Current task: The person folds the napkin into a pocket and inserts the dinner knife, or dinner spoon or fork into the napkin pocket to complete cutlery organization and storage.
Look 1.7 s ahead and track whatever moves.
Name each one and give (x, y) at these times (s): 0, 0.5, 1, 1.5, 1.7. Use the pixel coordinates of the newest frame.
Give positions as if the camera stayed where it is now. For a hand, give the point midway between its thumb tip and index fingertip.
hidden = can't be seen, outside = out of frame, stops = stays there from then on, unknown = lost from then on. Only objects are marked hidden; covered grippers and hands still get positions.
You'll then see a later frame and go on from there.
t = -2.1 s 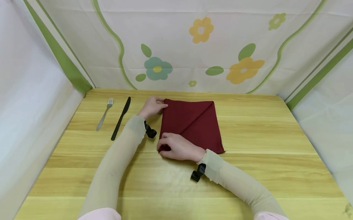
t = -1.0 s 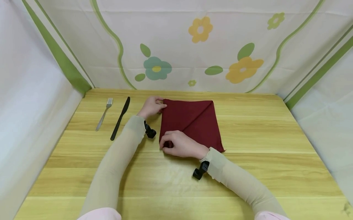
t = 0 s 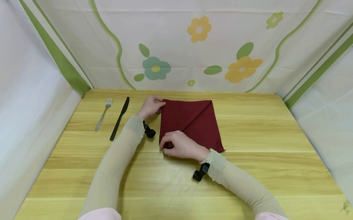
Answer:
dark red cloth napkin: (190, 125) (188, 124) (185, 123) (181, 121) (180, 120)
left hand: (164, 102) (162, 102) (159, 99) (155, 94) (155, 92)

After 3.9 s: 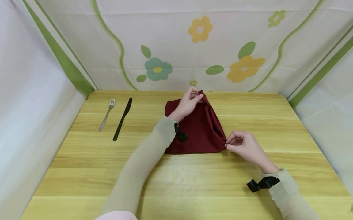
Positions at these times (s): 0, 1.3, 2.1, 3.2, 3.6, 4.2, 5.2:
left hand: (201, 95) (176, 104) (172, 106) (175, 102) (173, 100) (166, 103) (170, 101)
right hand: (228, 146) (233, 146) (221, 107) (220, 105) (219, 101) (224, 111) (231, 143)

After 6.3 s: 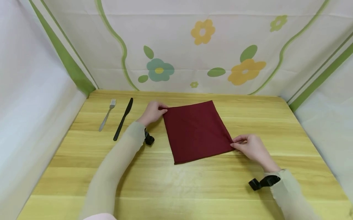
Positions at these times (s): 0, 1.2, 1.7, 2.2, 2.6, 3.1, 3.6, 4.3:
left hand: (167, 109) (162, 146) (167, 142) (169, 147) (166, 148) stops
right hand: (232, 144) (215, 103) (213, 106) (217, 124) (219, 144) (220, 149) stops

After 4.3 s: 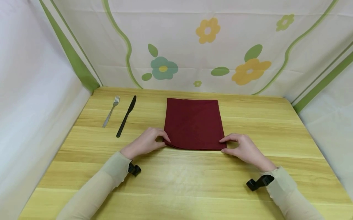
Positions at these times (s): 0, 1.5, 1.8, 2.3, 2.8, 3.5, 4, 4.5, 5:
dark red cloth napkin: (194, 124) (192, 120) (192, 119) stops
left hand: (168, 144) (166, 133) (166, 130) (166, 125) (165, 124) (165, 120) (166, 119) (165, 123) (164, 119)
right hand: (222, 147) (220, 142) (220, 138) (221, 131) (218, 128) (216, 123) (216, 122) stops

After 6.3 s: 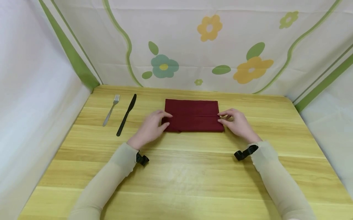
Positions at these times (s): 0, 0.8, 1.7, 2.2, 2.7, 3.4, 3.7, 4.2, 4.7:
left hand: (170, 119) (174, 132) (174, 129) (174, 132) (172, 105) stops
right hand: (220, 118) (219, 114) (209, 121) unknown

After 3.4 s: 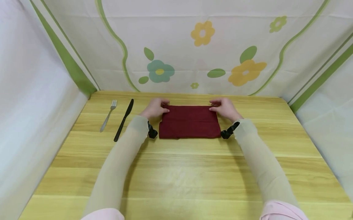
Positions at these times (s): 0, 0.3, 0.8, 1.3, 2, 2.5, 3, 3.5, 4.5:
left hand: (169, 106) (170, 107) (170, 109) (169, 108) (168, 111) (165, 128) (165, 132) stops
right hand: (211, 105) (211, 106) (210, 108) (212, 107) (217, 108) (217, 127) (219, 132) (221, 132) (207, 128)

